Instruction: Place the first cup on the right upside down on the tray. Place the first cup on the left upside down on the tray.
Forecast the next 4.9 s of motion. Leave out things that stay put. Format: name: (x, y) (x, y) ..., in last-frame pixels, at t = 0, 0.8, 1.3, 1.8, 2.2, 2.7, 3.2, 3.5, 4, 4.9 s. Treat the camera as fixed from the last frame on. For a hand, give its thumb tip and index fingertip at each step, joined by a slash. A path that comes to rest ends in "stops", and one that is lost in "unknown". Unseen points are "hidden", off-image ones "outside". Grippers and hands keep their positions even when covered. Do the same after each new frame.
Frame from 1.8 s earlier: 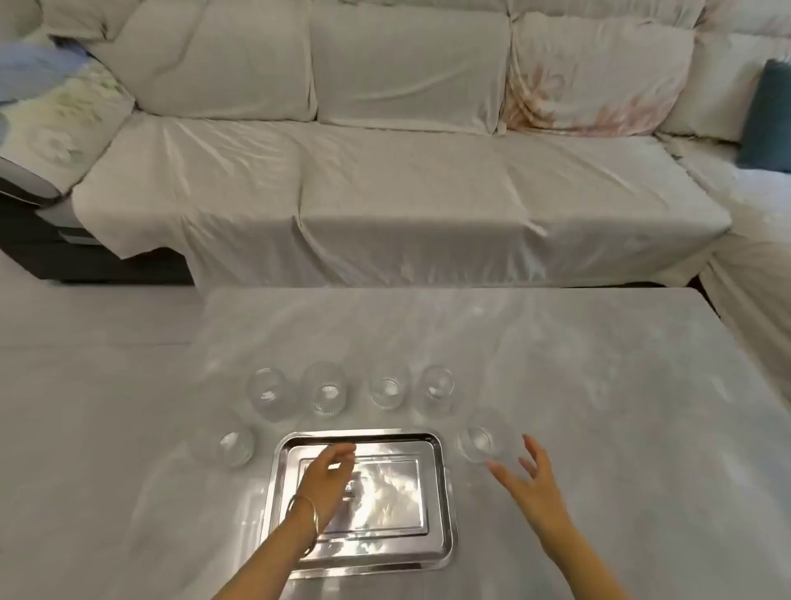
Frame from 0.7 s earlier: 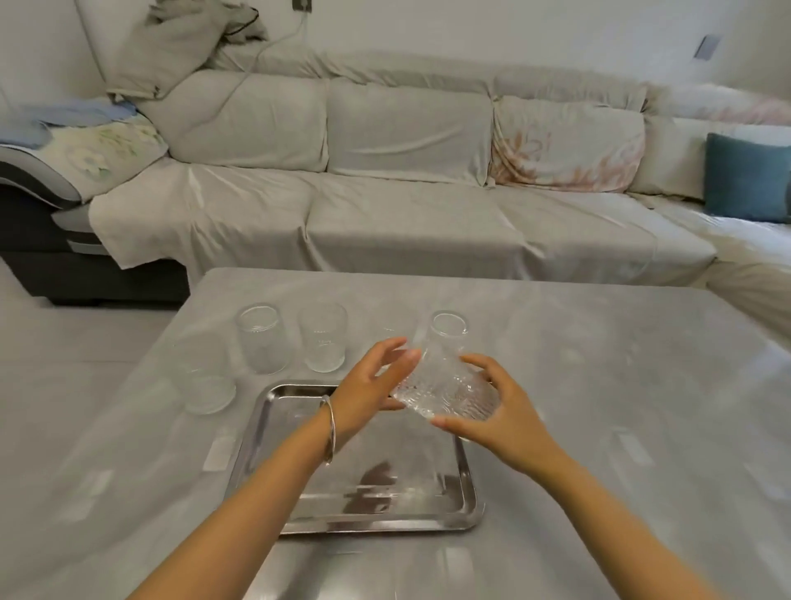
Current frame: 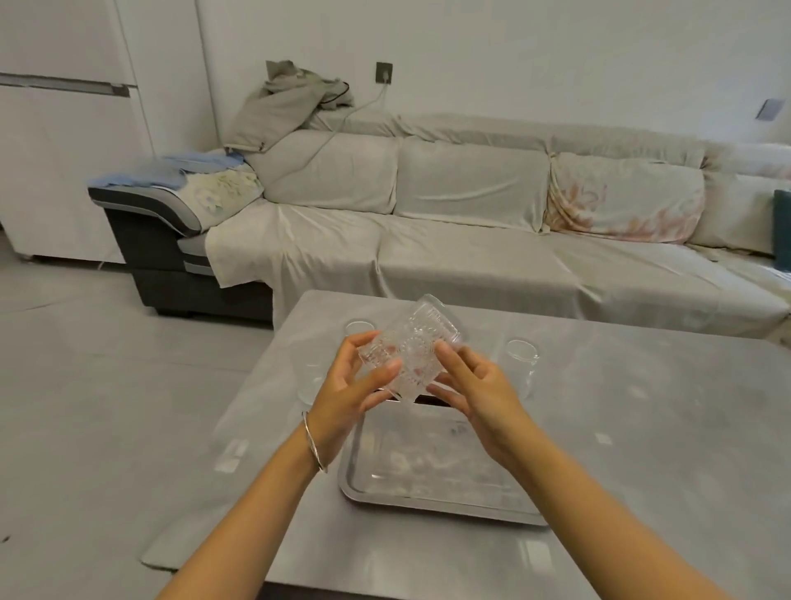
clear ribbed glass cup: (412, 348) (387, 390) (387, 395) stops
clear ribbed glass cup: (316, 375) (316, 375) (316, 375) (316, 375) (316, 375) (311, 367) (376, 305) (445, 322) (452, 384) (436, 405)
left hand: (400, 367)/(391, 337) (382, 390)/(381, 367) (383, 398)/(383, 372) (368, 383)/(367, 361) (325, 368)/(303, 335) (325, 363)/(303, 333) (366, 290)/(352, 278) (421, 315)/(407, 298) (405, 376)/(389, 352) (403, 378)/(393, 357)
right hand: (434, 351)/(422, 346) (390, 401)/(397, 367) (390, 407)/(397, 373) (396, 388)/(400, 355) (352, 364)/(351, 346) (352, 369)/(355, 357) (394, 318)/(384, 308) (462, 328)/(460, 311) (443, 390)/(462, 341) (420, 406)/(432, 362)

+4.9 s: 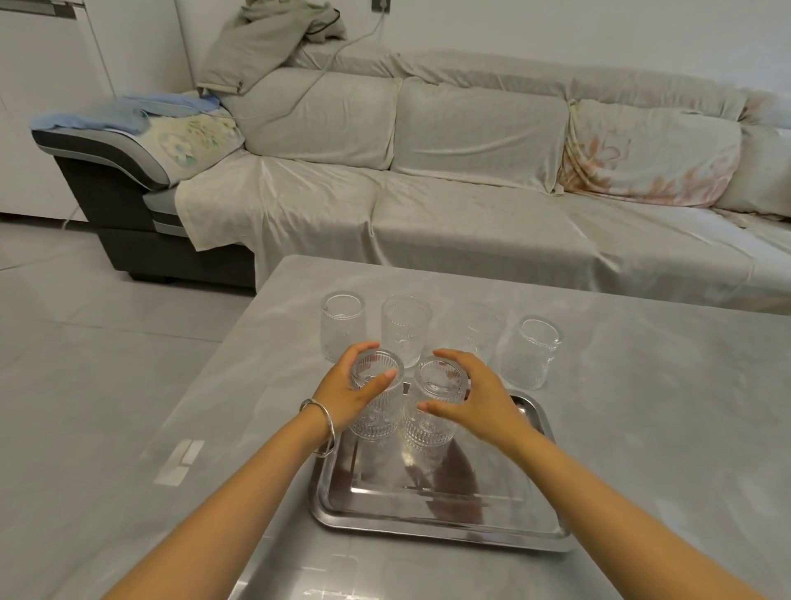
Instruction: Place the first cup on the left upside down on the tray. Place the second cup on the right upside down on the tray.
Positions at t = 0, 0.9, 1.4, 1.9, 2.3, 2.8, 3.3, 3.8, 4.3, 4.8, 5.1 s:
clear ribbed glass cup: (405, 327) (405, 327) (404, 327) (436, 266) (487, 311) (530, 380) (525, 398) (502, 408) stops
left hand: (394, 370)/(382, 341) (363, 292)/(348, 267) (363, 306)/(346, 280) (396, 262)/(400, 272) (468, 258)/(457, 266) (534, 301)/(525, 291) (468, 395)/(451, 348) (469, 396)/(451, 349) (471, 395)/(453, 350) (485, 334)/(463, 309) (492, 327)/(467, 297)
right hand: (415, 405)/(430, 348) (416, 315)/(433, 286) (387, 322)/(410, 286) (456, 247)/(465, 224) (515, 327)/(507, 275) (523, 403)/(524, 346) (503, 416)/(530, 364) (482, 424)/(508, 375) (478, 425)/(507, 373) (548, 339)/(568, 305) (526, 337)/(547, 308)

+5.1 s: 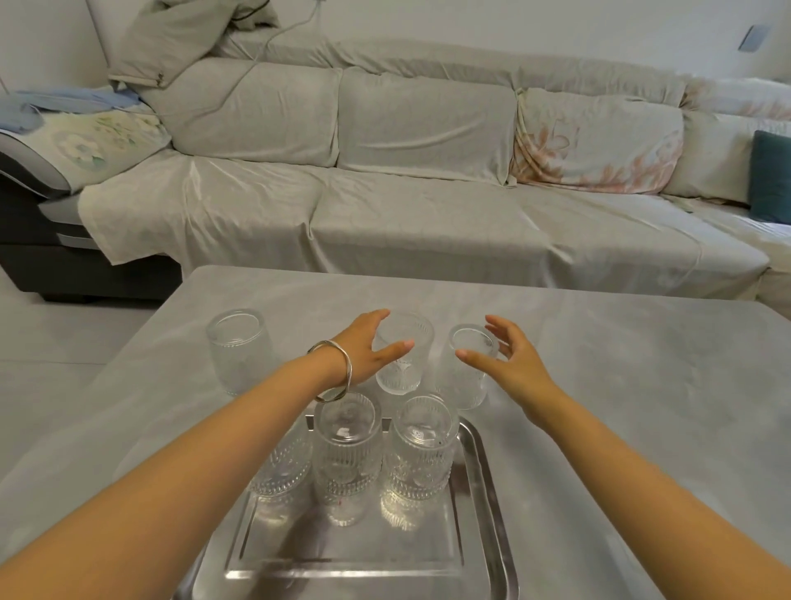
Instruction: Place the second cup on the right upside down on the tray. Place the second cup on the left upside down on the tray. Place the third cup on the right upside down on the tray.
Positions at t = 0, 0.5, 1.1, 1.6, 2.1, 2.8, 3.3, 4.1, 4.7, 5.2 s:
clear ribbed glass cup: (467, 365) (472, 357) (359, 367) (238, 518) (243, 538) (241, 533) (249, 521) stops
clear ribbed glass cup: (242, 351) (242, 351) (242, 351) (242, 351) (242, 351) (242, 351) (242, 351) (243, 351) (249, 302) (348, 406)
left hand: (413, 343)/(390, 307) (413, 337)/(389, 300) (370, 412)/(364, 333) (240, 570)/(247, 471) (241, 581)/(243, 483) (199, 510)/(244, 484) (163, 396)/(187, 385) (228, 343)/(227, 315) (193, 274)/(235, 251) (269, 369)/(293, 331)
right hand: (456, 352)/(482, 314) (458, 350)/(481, 310) (350, 374)/(372, 271) (231, 540)/(242, 472) (210, 573)/(232, 488) (238, 519)/(249, 477) (269, 410)/(267, 391) (247, 351)/(253, 329) (215, 322)/(235, 266) (303, 462)/(345, 347)

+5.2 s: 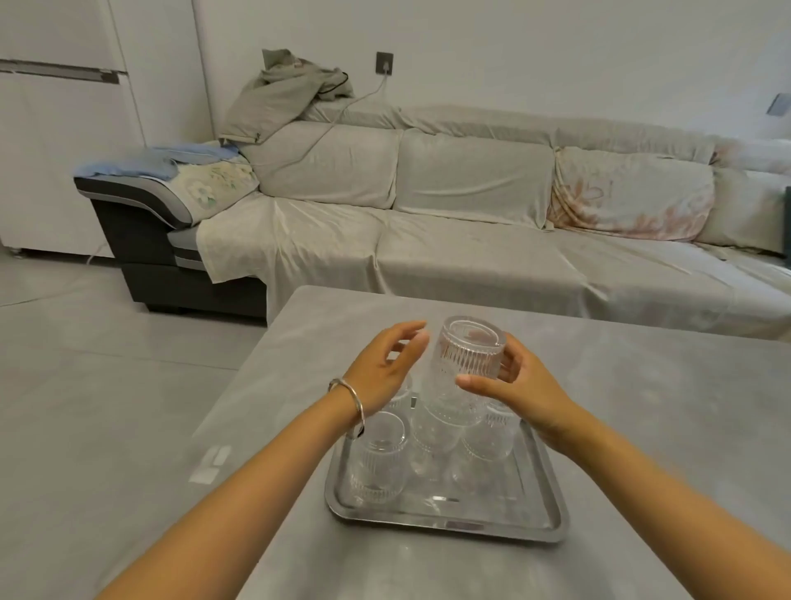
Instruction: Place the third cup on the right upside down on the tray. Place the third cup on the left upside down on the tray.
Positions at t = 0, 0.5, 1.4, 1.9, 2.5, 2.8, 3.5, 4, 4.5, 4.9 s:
clear ribbed glass cup: (463, 369) (460, 444) (444, 463) stops
clear ribbed glass cup: (475, 349) (475, 349) (475, 349) (475, 349) (475, 349) (474, 354) (507, 285) (529, 345) (536, 442) (511, 470)
left hand: (429, 336)/(428, 320) (399, 401)/(397, 375) (400, 404)/(399, 376) (403, 388)/(405, 365) (477, 333)/(469, 314) (493, 353)/(475, 317) (488, 264)/(479, 251) (499, 355)/(479, 326) (463, 431)/(456, 389) (464, 432)/(457, 391)
right hand: (457, 383)/(468, 329) (447, 464)/(466, 406) (426, 480)/(452, 422) (444, 447)/(472, 382) (510, 338)/(505, 340) (493, 341)/(484, 345) (538, 287)/(511, 287) (579, 343)/(566, 311) (545, 447)/(542, 383) (498, 473)/(507, 409)

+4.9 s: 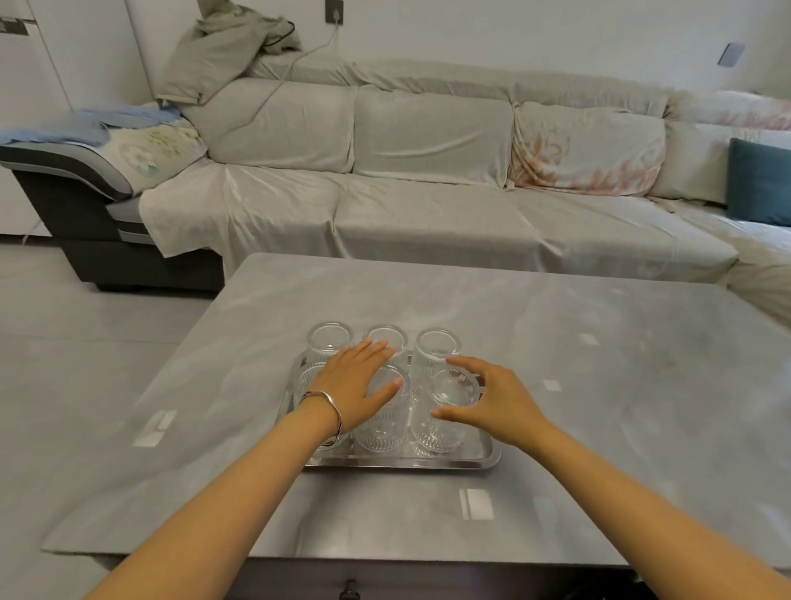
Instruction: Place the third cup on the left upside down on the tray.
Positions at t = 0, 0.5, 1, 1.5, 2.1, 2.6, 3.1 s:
left hand: (399, 378)/(395, 341) (402, 379)/(395, 339) (335, 346)/(309, 319) (334, 350)/(320, 327) (349, 332)/(344, 331) (333, 373)/(316, 340) (336, 438)/(312, 346)
right hand: (428, 411)/(441, 355) (420, 410)/(434, 359) (436, 345)/(455, 323) (433, 356)/(442, 339) (421, 344)/(427, 334) (440, 366)/(440, 337) (426, 444)/(452, 353)

